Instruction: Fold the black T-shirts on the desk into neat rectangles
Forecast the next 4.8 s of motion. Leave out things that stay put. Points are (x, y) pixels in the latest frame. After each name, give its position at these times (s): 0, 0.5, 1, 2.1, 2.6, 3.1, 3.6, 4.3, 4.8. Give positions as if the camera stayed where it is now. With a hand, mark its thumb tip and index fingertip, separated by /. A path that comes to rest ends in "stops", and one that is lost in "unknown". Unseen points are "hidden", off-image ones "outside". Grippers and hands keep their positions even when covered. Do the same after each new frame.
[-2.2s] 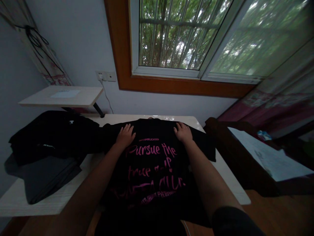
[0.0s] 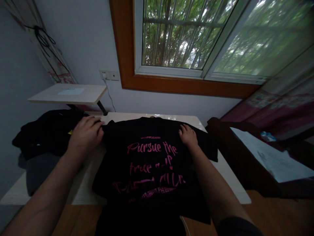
black T-shirt with pink lettering: (152, 167) (151, 167) (151, 167) (149, 164) (148, 159) (149, 159) (149, 160) (149, 161) (150, 154)
left hand: (102, 129)/(104, 123) (108, 134)/(109, 135) (113, 135)/(112, 138) (124, 126)/(121, 121) (124, 122)/(121, 117) (121, 128)/(123, 124) (110, 151)/(112, 144) (109, 148)/(112, 139) (113, 137)/(115, 129)
right hand: (180, 130)/(181, 125) (181, 132)/(181, 127) (181, 132)/(181, 127) (178, 130)/(179, 126) (176, 125)/(177, 121) (178, 138)/(178, 132) (188, 152)/(188, 146) (187, 150)/(188, 144) (184, 140)/(184, 134)

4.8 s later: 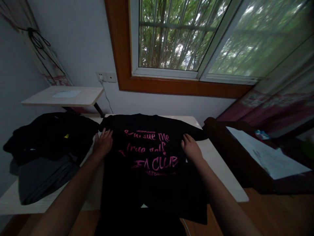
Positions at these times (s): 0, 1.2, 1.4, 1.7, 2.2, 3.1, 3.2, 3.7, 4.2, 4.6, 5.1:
black T-shirt with pink lettering: (148, 156) (148, 148) (148, 149) (148, 148) (145, 143) (145, 139) (145, 139) (146, 142) (143, 146) stops
left hand: (111, 139)/(113, 131) (114, 142)/(116, 134) (113, 145)/(114, 139) (112, 146)/(115, 139) (112, 136)/(115, 130) (110, 141)/(111, 134) (109, 147)/(108, 139) (103, 160)/(106, 153) (95, 170)/(99, 163) (102, 157)/(104, 149) (103, 155)/(105, 147)
right hand: (183, 141)/(182, 134) (177, 141)/(178, 136) (176, 148)/(178, 140) (175, 148)/(178, 140) (172, 135)/(174, 130) (172, 139)/(175, 131) (173, 146)/(176, 137) (189, 154)/(190, 148) (188, 157)/(187, 152) (184, 162)/(181, 148) (188, 162)/(186, 147)

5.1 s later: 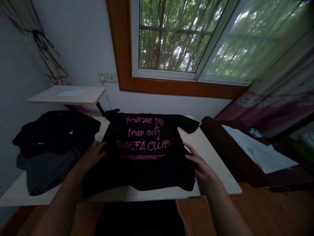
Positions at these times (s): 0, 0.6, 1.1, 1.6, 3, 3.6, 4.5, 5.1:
black T-shirt with pink lettering: (144, 143) (144, 144) (144, 144) (144, 144) (144, 137) stops
left hand: (105, 151)/(107, 144) (103, 153)/(104, 145) (100, 155)/(103, 144) (102, 153)/(107, 147) (117, 126)/(116, 121) (115, 129)/(116, 123) (105, 159)/(101, 147) (94, 174)/(98, 154)
right hand: (186, 156)/(184, 143) (198, 158)/(195, 146) (192, 157)/(191, 146) (196, 159)/(193, 152) (176, 127)/(175, 123) (177, 130)/(177, 125) (193, 159)/(193, 150) (193, 164)/(192, 153)

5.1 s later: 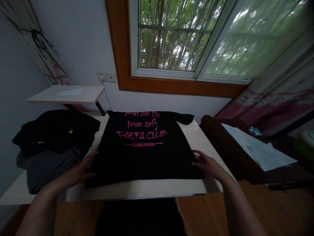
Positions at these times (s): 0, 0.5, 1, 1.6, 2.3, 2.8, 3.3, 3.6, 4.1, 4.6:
black T-shirt with pink lettering: (143, 136) (142, 137) (142, 137) (143, 142) (144, 145) stops
left hand: (94, 173)/(98, 153) (95, 168)/(99, 159) (107, 143)/(108, 137) (102, 151)/(103, 147) (99, 157)/(100, 149) (100, 164)/(99, 150) unknown
right hand: (193, 162)/(192, 152) (194, 163)/(193, 153) (182, 139)/(185, 136) (189, 149)/(188, 148) (189, 152)/(189, 148) (189, 157)/(188, 151) (199, 169)/(195, 163) (193, 151)/(193, 149) (184, 138)/(185, 134) (185, 140)/(186, 140)

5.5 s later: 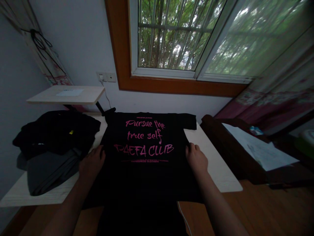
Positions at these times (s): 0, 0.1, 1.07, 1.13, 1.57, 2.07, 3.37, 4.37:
black T-shirt with pink lettering: (144, 149) (144, 149) (145, 156) (145, 156) (145, 157) (146, 163) stops
left hand: (103, 152)/(102, 146) (103, 155)/(101, 149) (103, 152)/(102, 144) (102, 151)/(102, 143) (100, 154)/(102, 149) (97, 163)/(99, 159) (114, 156)/(116, 151) (128, 126)/(124, 121)
right hand: (188, 148)/(190, 146) (187, 149)/(190, 147) (189, 145)/(191, 141) (188, 145)/(190, 141) (190, 148)/(189, 144) (192, 152)/(193, 150) (192, 152)/(192, 150) (163, 126)/(164, 121)

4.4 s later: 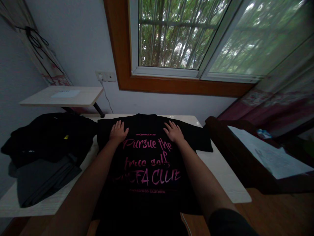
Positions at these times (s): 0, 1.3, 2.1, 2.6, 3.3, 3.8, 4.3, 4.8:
left hand: (128, 128)/(123, 123) (122, 126)/(121, 122) (119, 138)/(120, 133) stops
right hand: (164, 129)/(165, 123) (198, 134)/(197, 131) (202, 140)/(202, 137) (204, 147)/(214, 144) (204, 134)/(201, 128) (174, 146)/(169, 142) (172, 136)/(171, 129) (164, 146)/(157, 142)

